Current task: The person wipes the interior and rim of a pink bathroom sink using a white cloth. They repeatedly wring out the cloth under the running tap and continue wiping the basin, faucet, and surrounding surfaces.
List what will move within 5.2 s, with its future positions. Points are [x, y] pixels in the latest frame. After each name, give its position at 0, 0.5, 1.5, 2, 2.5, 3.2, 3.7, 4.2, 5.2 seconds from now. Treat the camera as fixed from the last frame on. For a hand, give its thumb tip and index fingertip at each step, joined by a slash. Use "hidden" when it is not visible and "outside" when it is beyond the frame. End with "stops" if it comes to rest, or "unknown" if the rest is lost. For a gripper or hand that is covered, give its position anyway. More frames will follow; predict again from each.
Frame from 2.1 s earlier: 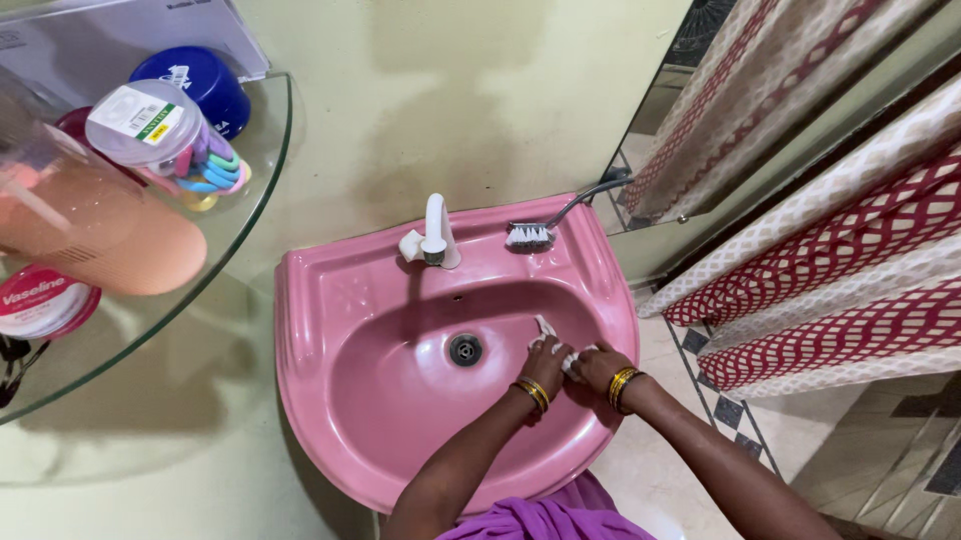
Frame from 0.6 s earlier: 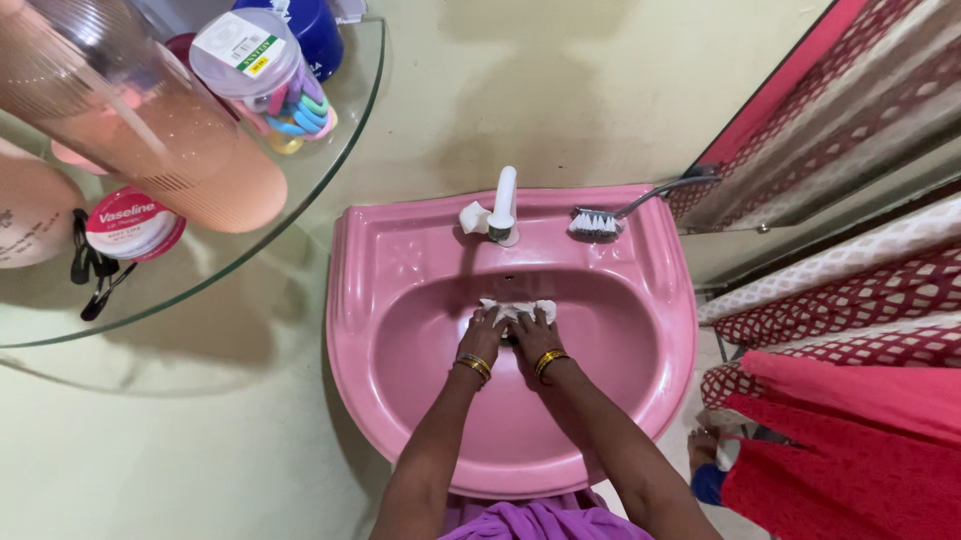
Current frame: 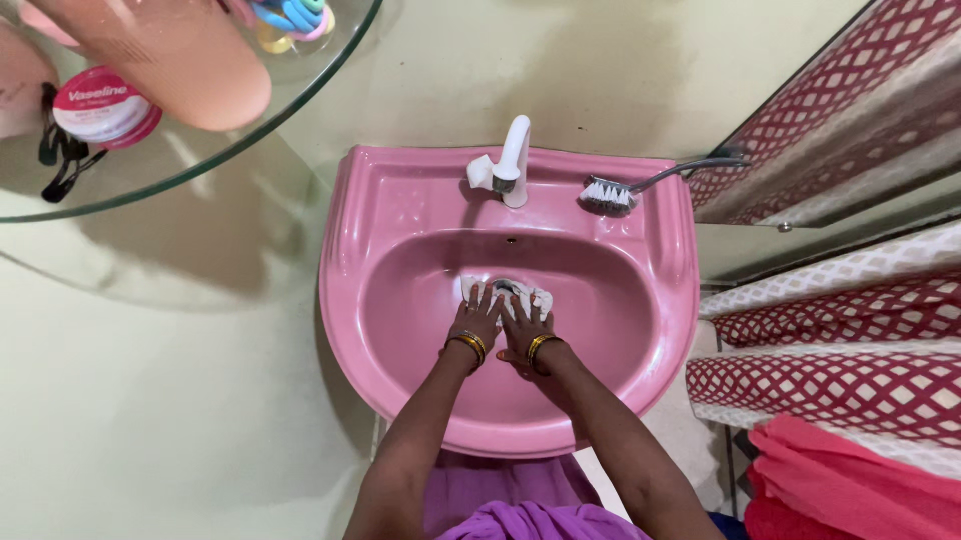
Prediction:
white cloth: [506, 299] [496, 287] [447, 321] [472, 284] [450, 284] [486, 288] [518, 296] [520, 302] [519, 289]
left hand: [496, 329]/[499, 295] [480, 310]/[489, 284] [440, 335]/[445, 317] [463, 317]/[461, 286] [435, 314]/[435, 286] [470, 314]/[480, 293] [505, 330]/[498, 318] [520, 337]/[516, 300] [497, 310]/[503, 293]
right hand: [497, 358]/[501, 304] [496, 324]/[495, 290] [470, 344]/[459, 320] [466, 317]/[468, 286] [448, 323]/[445, 286] [498, 309]/[502, 297] [523, 336]/[530, 311] [520, 333]/[523, 294] [527, 306]/[521, 293]

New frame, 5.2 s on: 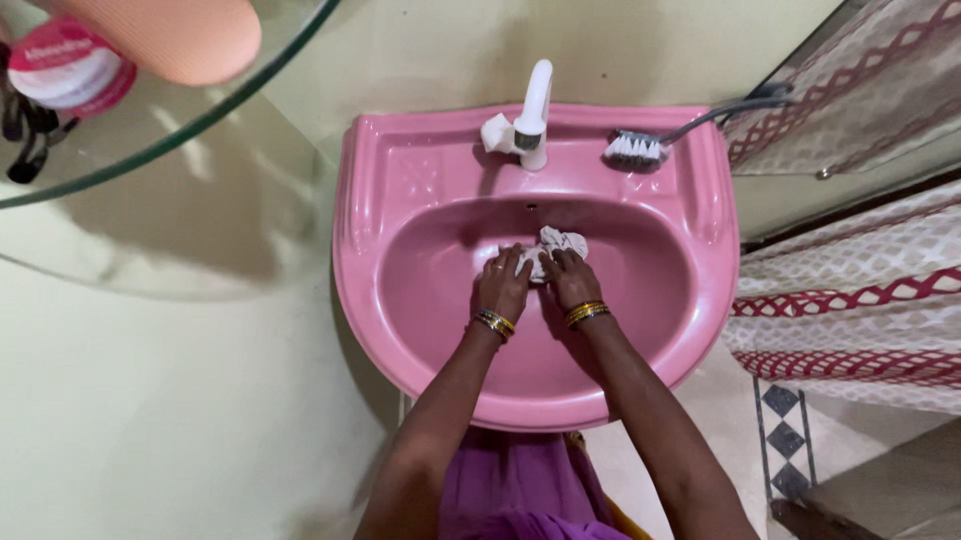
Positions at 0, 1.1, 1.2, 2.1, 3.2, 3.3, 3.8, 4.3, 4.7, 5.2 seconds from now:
white cloth: [544, 253] [540, 250] [538, 263] [540, 262] [506, 268] [516, 259] [481, 234] [504, 242] [569, 264] [579, 265]
left hand: [522, 277]/[527, 258] [505, 252]/[506, 244] [501, 253]/[497, 249] [513, 263]/[495, 256] [512, 284]/[517, 273] [504, 276]/[509, 246] [485, 255]/[477, 232] [501, 273]/[497, 236] [544, 295]/[551, 261] [569, 300]/[579, 255]
right hand: [552, 271]/[546, 258] [574, 256]/[570, 255] [574, 259]/[570, 264] [573, 266]/[579, 257] [539, 298]/[526, 273] [532, 292]/[521, 257] [498, 275]/[489, 243] [516, 248]/[511, 238] [595, 263]/[592, 247] [581, 291]/[585, 258]

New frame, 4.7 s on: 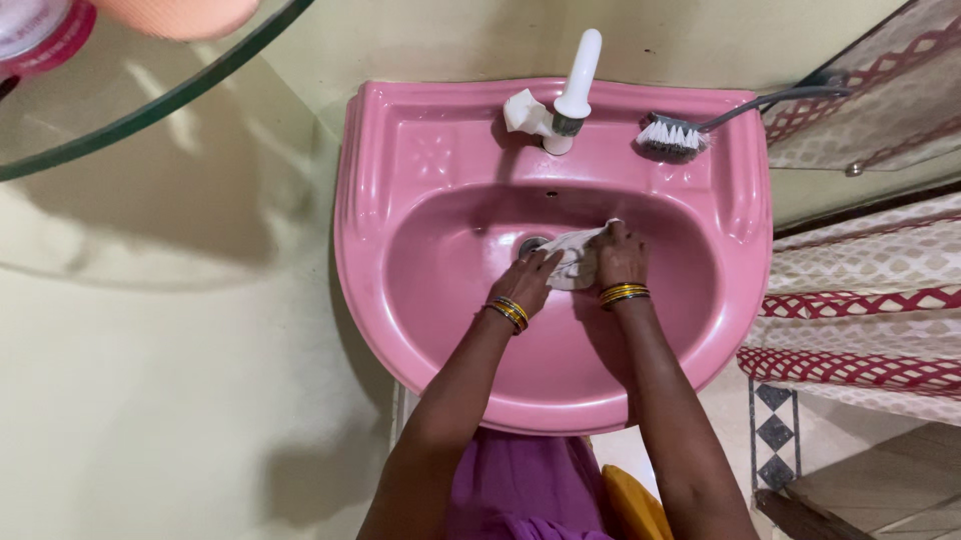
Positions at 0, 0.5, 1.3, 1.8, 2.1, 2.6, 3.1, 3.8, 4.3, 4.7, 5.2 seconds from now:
white cloth: [574, 258] [585, 259] [522, 199] [450, 132] [458, 135] [449, 132] [434, 116] [499, 159] [541, 164] [553, 164] [542, 164]
left hand: [546, 289]/[556, 253] [573, 295]/[586, 250] [503, 222]/[508, 206] [453, 190]/[446, 140] [439, 163]/[444, 145] [459, 182]/[451, 124] [415, 144]/[409, 94] [496, 186]/[513, 160] [549, 223]/[551, 169] [543, 219]/[550, 171] [546, 215]/[549, 163]
right hand: [600, 258]/[599, 241] [584, 286]/[590, 253] [546, 227]/[528, 206] [463, 202]/[459, 144] [496, 158]/[484, 142] [458, 193]/[462, 130] [430, 193]/[430, 126] [529, 199]/[521, 174] [567, 156]/[565, 138] [566, 170]/[567, 149] [562, 161]/[561, 133]

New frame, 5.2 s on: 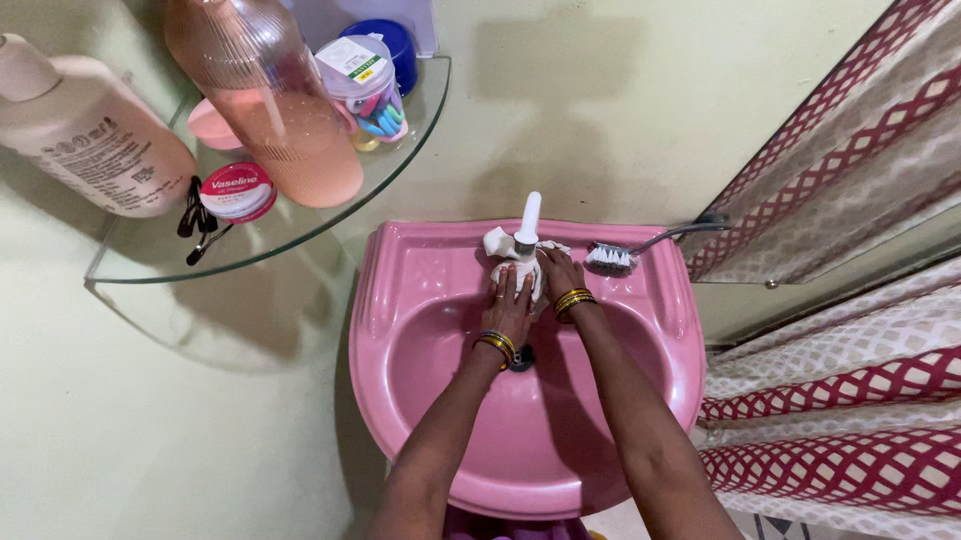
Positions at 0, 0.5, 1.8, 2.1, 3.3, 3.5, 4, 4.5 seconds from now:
white cloth: [524, 274] [528, 278] [455, 262] [434, 248] [386, 295] [394, 307] [419, 300] [451, 235]
left hand: [532, 315]/[529, 274] [528, 306]/[526, 277] [429, 283]/[439, 253] [417, 265]/[425, 246] [355, 323]/[354, 307] [372, 341]/[364, 318] [396, 308]/[399, 285] [410, 262]/[425, 217]
right hand: [540, 271]/[537, 251] [548, 292]/[549, 268] [461, 300]/[455, 266] [449, 265]/[437, 248] [413, 328]/[387, 299] [426, 324]/[404, 305] [447, 294]/[439, 279] [464, 265]/[461, 230]

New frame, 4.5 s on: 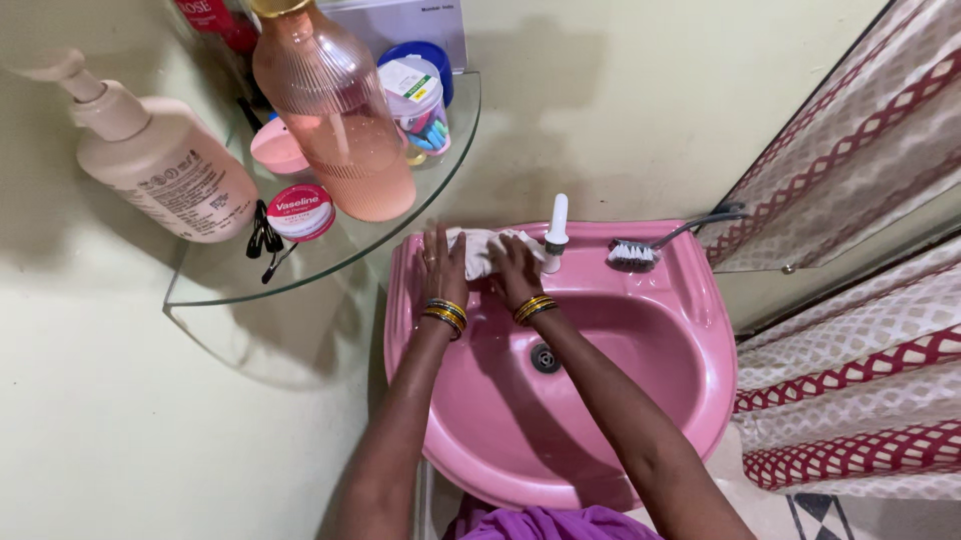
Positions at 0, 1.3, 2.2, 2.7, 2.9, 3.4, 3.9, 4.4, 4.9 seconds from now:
white cloth: [483, 251] [514, 257] [557, 253] [562, 255] [553, 258] [549, 266] [573, 255] [570, 256] [576, 221]
left hand: [445, 278]/[459, 234] [525, 283]/[509, 254] [564, 304]/[552, 258] [578, 314]/[568, 268] [564, 319]/[562, 280] [546, 303]/[545, 268] [557, 279]/[544, 263] [522, 277]/[511, 243] [545, 258]/[548, 232]
right hand: [496, 279]/[492, 246] [534, 276]/[538, 257] [572, 257]/[576, 232] [575, 260]/[572, 241] [566, 278]/[563, 250] [558, 292]/[554, 259] [586, 276]/[592, 250] [590, 263]/[611, 237] [579, 225]/[573, 210]

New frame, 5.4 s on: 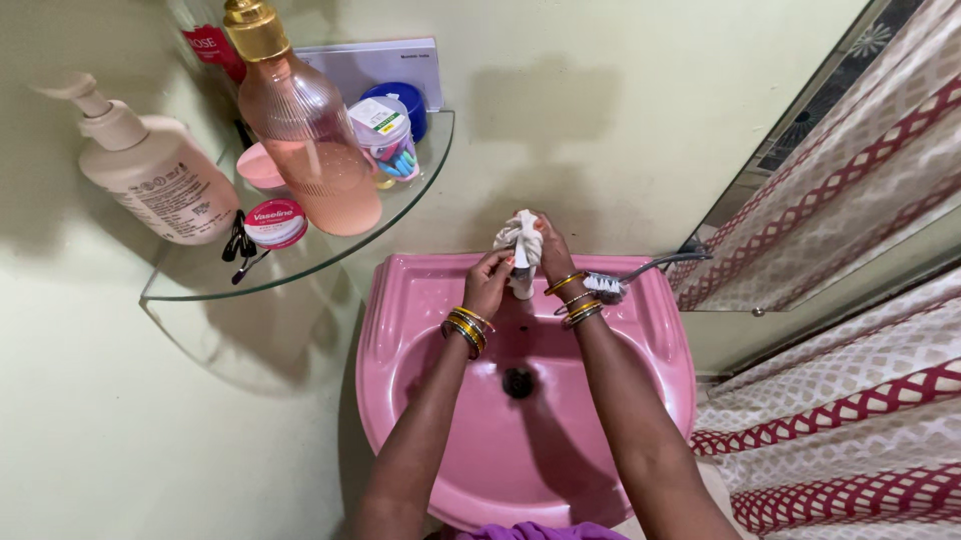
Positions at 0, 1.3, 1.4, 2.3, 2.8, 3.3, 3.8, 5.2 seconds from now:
white cloth: [520, 235] [543, 271] [540, 258] [535, 273] [518, 287] [497, 271] [522, 315] [645, 310]
left hand: [511, 260]/[516, 254] [489, 271]/[474, 234] [501, 277]/[492, 243] [529, 311]/[523, 283] [498, 302]/[492, 290] [491, 268]/[486, 250] [519, 326]/[503, 304] [599, 294]/[600, 270]
right hand: [538, 220]/[522, 217] [557, 264]/[563, 258] [544, 255]/[549, 246] [530, 279]/[537, 258] [533, 300]/[540, 272] [503, 312]/[506, 285] [537, 327]/[543, 303] [647, 313]/[657, 297]

